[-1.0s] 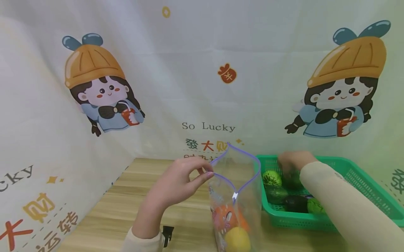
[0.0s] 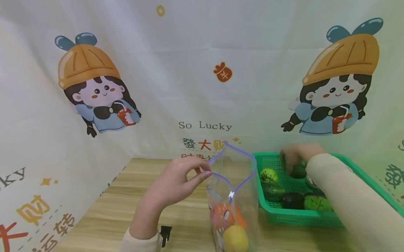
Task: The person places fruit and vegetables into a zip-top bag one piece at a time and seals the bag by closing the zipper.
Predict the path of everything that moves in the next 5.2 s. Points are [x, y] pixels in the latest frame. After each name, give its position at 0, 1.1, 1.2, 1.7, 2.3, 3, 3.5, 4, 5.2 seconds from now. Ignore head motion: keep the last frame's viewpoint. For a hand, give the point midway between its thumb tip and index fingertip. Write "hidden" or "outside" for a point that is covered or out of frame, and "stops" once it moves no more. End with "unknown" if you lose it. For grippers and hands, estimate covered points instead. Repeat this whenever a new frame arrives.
glossy round green lime: [297, 169] [251, 149] [247, 153] [247, 177] [247, 208] stops
right hand: [274, 166] [243, 147] [239, 151] [233, 160] [247, 161] [250, 162] [250, 167] [255, 162] [255, 158]

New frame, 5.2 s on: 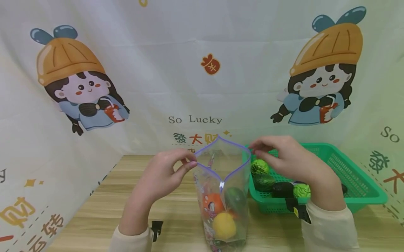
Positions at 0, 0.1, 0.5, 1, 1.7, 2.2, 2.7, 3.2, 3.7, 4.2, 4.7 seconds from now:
bumpy light green custard apple: [259, 168] [259, 168] [259, 168] [259, 168] [262, 165] [256, 131] [238, 133] [224, 144] [223, 150] [217, 184] [217, 184]
right hand: [244, 150] [248, 149] [261, 153] [245, 152] [250, 161] [248, 130] [233, 131] [220, 142] [218, 147] stops

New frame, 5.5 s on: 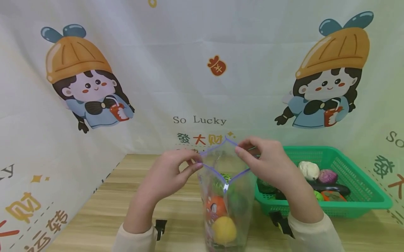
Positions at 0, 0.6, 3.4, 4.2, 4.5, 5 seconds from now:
white garlic bulb: [309, 171] [309, 171] [302, 168] [278, 142] [266, 138] [252, 147]
right hand: [228, 150] [228, 152] [286, 164] [264, 140] [252, 136] [241, 145]

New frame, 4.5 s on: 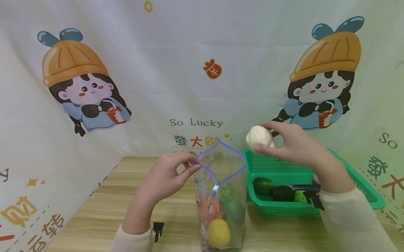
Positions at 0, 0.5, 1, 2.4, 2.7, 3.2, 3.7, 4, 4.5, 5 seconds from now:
white garlic bulb: [260, 139] [246, 149] [225, 163] [215, 216] stops
right hand: [248, 138] [237, 147] [218, 159] [221, 167] [227, 159] [224, 165] stops

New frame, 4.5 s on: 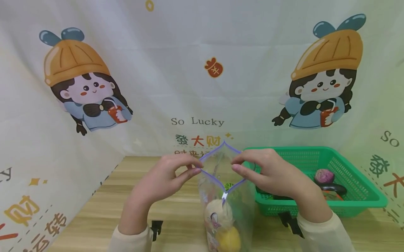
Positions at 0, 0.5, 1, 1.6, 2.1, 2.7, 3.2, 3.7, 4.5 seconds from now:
dark green avocado: [265, 185] [265, 185] [265, 185] [265, 185] [265, 184] [261, 150] [246, 125] [224, 145] [216, 194]
right hand: [226, 166] [227, 165] [240, 136] [251, 176] [258, 184] [251, 150] [236, 126] [219, 150] [218, 160]

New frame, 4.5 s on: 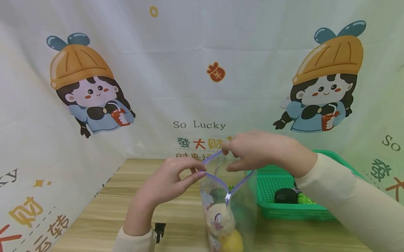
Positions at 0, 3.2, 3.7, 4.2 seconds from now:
black avocado: [286, 196] [275, 195] [274, 188] [263, 166]
right hand: [220, 163] [270, 191] [268, 188] [258, 165]

